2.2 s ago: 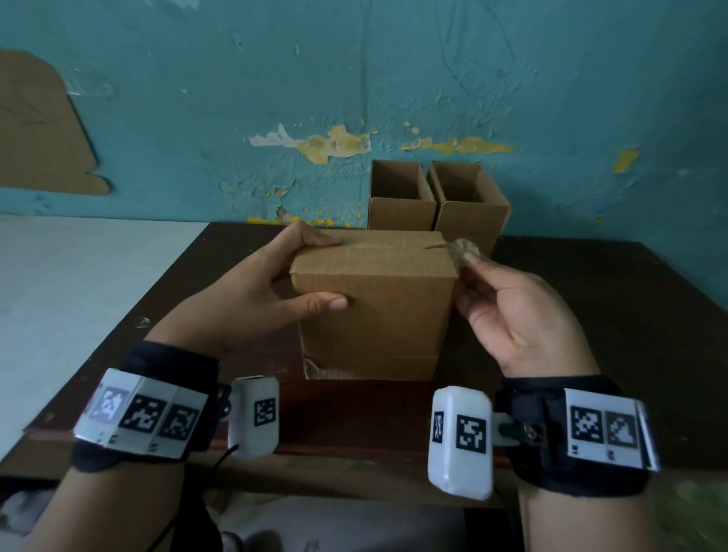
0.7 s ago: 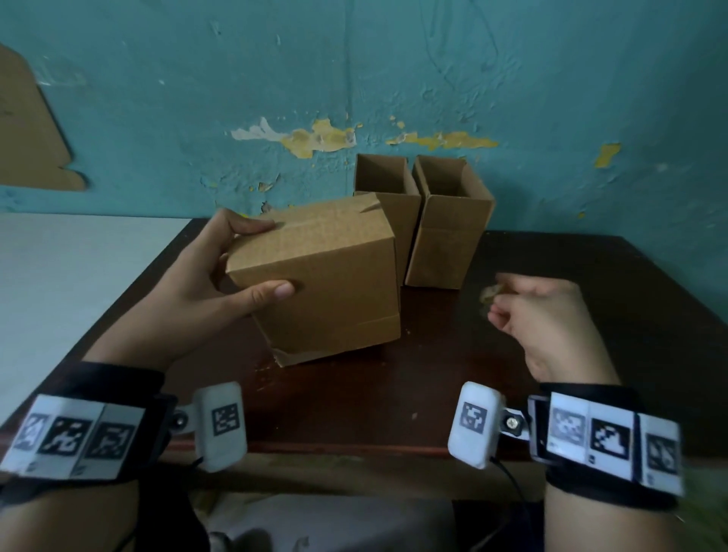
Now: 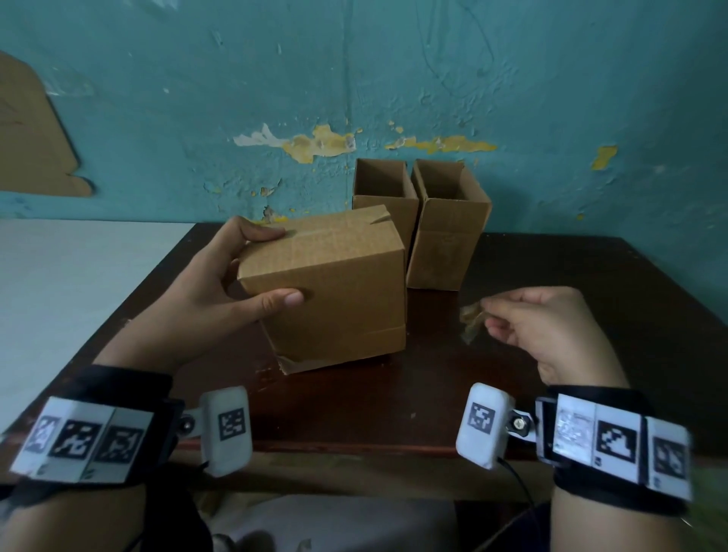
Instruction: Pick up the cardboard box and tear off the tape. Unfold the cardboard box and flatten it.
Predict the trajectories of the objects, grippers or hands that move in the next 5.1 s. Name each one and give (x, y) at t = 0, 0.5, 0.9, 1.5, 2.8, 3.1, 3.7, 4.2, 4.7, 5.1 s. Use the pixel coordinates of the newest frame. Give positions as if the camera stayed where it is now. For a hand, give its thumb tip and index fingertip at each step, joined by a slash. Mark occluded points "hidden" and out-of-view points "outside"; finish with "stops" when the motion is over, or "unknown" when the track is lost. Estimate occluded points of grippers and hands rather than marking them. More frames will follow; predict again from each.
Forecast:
brown cardboard box: (328, 289) (331, 289) (330, 289) (345, 264) (356, 271) (358, 275) (345, 276) (355, 277) (368, 276) (359, 284)
crumpled tape strip: (471, 320) (478, 340) stops
left hand: (299, 292)/(283, 242) (297, 296)/(286, 246) (298, 296)/(287, 246) (314, 317)/(271, 193) (267, 319)/(314, 246) (312, 282)/(308, 240) (327, 290)/(296, 282) (292, 294)/(312, 278) (351, 346)/(348, 267) (302, 300)/(229, 206)
right hand: (482, 304)/(483, 304) (507, 288)/(498, 292) (510, 265)/(491, 273) (419, 241)/(391, 249) (379, 282)/(417, 254) (378, 281)/(462, 238) (387, 277)/(378, 292) (410, 274)/(393, 285) (416, 252)/(396, 223) (441, 241)/(420, 222)

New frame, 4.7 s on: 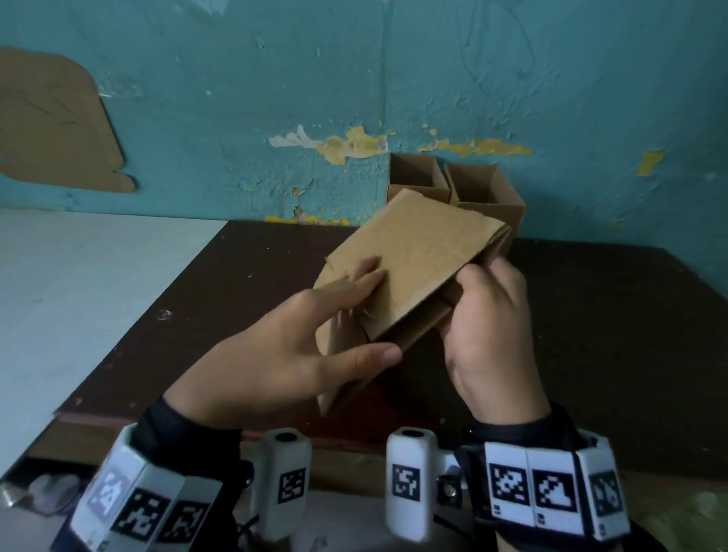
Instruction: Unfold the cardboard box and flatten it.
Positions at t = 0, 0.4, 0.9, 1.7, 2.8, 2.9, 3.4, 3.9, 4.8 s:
brown cardboard box: (407, 279) (392, 286) (351, 271) (333, 280) (293, 258) (266, 261) (197, 249) (50, 212) (58, 243)
left hand: (389, 348)/(385, 269) (339, 299)/(270, 206) (315, 302)/(309, 279) (305, 286)/(308, 281) (251, 304)/(265, 304) (243, 298)/(256, 290) (209, 285)/(219, 277) (77, 246)/(66, 234) (50, 267)/(44, 272)
right hand: (457, 256)/(440, 226) (481, 246)/(459, 226) (461, 223)/(413, 229) (399, 289)/(393, 290) (384, 282)/(382, 266) (366, 282)/(355, 267) (301, 258)/(282, 260) (207, 271)/(192, 297) (194, 276)/(172, 303)

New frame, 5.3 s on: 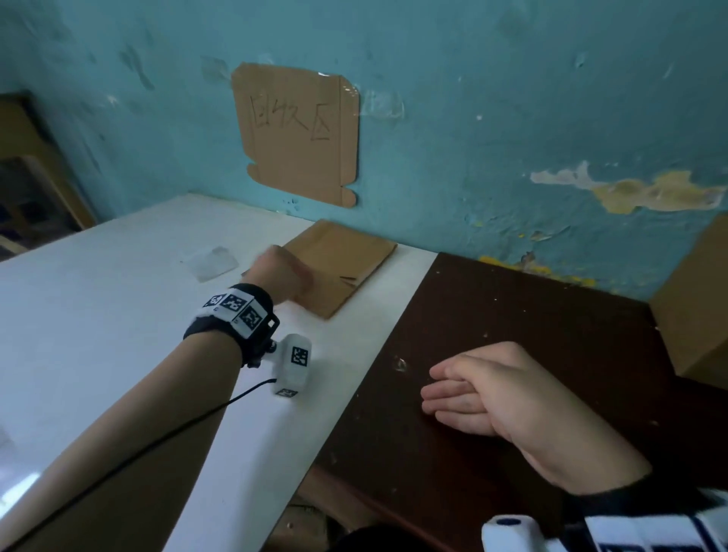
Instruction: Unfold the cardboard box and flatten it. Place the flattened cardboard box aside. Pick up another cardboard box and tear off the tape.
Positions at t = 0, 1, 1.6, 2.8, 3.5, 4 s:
brown cardboard box: (330, 264) (322, 258) (326, 258) (372, 275) stops
brown cardboard box: (696, 305) (696, 305) (696, 305) (696, 305) (710, 252) (672, 310)
left hand: (306, 288)/(300, 276) (316, 295)/(309, 297) (328, 286)/(313, 292) outside outside (706, 388)/(645, 353)
right hand: (447, 379)/(429, 381) (514, 413)/(481, 416) (648, 440)/(595, 437) outside outside outside

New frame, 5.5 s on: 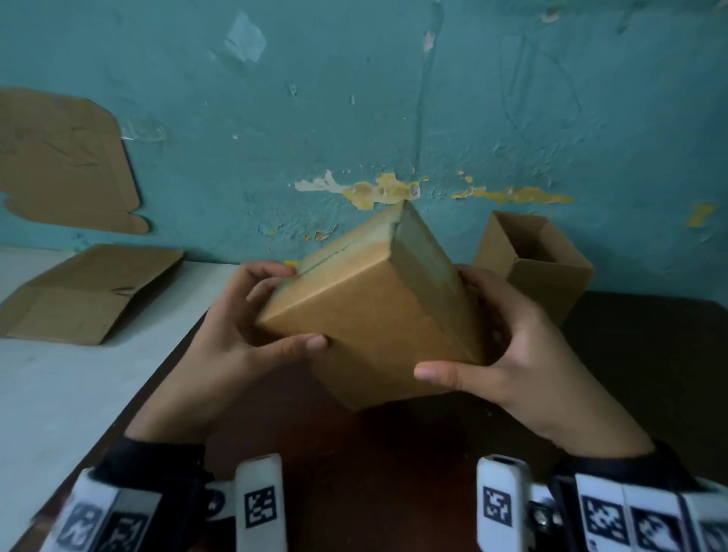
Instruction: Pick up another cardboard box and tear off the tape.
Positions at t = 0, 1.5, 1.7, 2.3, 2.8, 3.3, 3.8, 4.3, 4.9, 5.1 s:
brown cardboard box: (373, 307) (397, 329) (397, 329) (391, 335) (395, 333) (406, 331) (400, 337) (414, 327) (423, 321) (426, 325)
clear tape strip: (404, 250) (357, 321) (353, 314) (354, 330) (358, 327) (365, 323) (363, 332) (340, 323) (314, 304) (311, 306)
left hand: (330, 358)/(295, 285) (363, 330)/(368, 323) (364, 324)/(355, 301) (347, 318)/(335, 325) (346, 312)/(343, 316) (349, 326)/(351, 337) (349, 328)/(349, 330) (331, 318)/(311, 307) (312, 315)/(232, 334) (303, 320)/(252, 309)
right hand: (424, 381)/(441, 266) (411, 399)/(409, 287) (413, 400)/(411, 287) (411, 399)/(401, 294) (410, 396)/(403, 291) (418, 401)/(416, 290) (412, 410)/(406, 297) (429, 408)/(428, 288) (440, 407)/(445, 294) (439, 408)/(443, 296)

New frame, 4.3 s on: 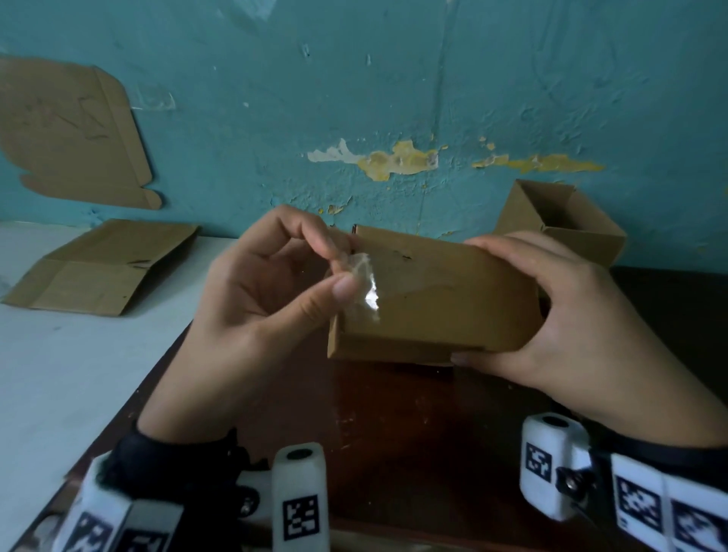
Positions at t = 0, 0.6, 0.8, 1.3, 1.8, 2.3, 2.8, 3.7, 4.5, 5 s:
brown cardboard box: (435, 297) (442, 292) (445, 296) (460, 288) (441, 283) (431, 287) (418, 296) (421, 297) (423, 308) (432, 327)
clear tape strip: (364, 285) (335, 267) (331, 271) (356, 290) (368, 279) (352, 290) (363, 283) (303, 274) (318, 264) (316, 261)
left hand: (355, 280)/(334, 268) (333, 280)/(252, 296) (323, 285)/(272, 273) (322, 304)/(336, 279) (345, 311)/(361, 280) (333, 272)/(346, 270) (369, 258)/(382, 276) (340, 273)/(292, 298) (296, 264)/(317, 247) (314, 279)/(329, 243)
right hand: (453, 375)/(453, 254) (464, 375)/(470, 261) (463, 376)/(468, 262) (485, 362)/(497, 250) (450, 364)/(491, 258) (427, 366)/(471, 244) (413, 386)/(445, 263) (463, 382)/(472, 256) (479, 379)/(479, 256) (493, 320)/(474, 254)

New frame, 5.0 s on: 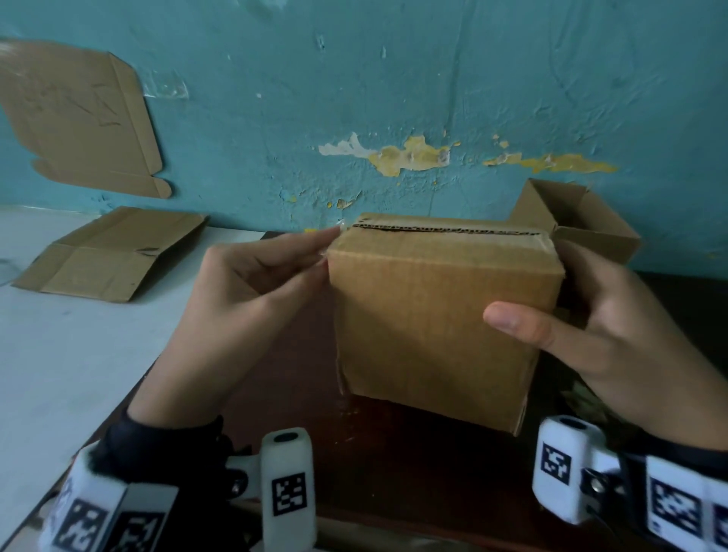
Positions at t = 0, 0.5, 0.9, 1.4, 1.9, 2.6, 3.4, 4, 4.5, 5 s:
brown cardboard box: (444, 321) (446, 335) (463, 319) (502, 309) (491, 302) (617, 226) (624, 262) outside outside (654, 246)
clear tape strip: (328, 252) (299, 256) (307, 261) hidden hidden (364, 338) (485, 389) (580, 430) (594, 478) (594, 470)
left hand: (325, 270)/(342, 234) (330, 268)/(277, 282) (340, 260)/(344, 240) (333, 276)/(361, 271) (360, 271)/(355, 277) (354, 325)/(376, 310) (455, 349)/(470, 352) (538, 429)/(559, 417) (542, 433)/(580, 435) (551, 342)/(490, 316)
right hand: (507, 315)/(488, 250) (531, 300)/(479, 277) (556, 285)/(504, 263) (588, 273)/(553, 263) (595, 269)/(542, 263) (670, 248)/(682, 200) (711, 269)/(692, 252) outside outside outside/(704, 253)

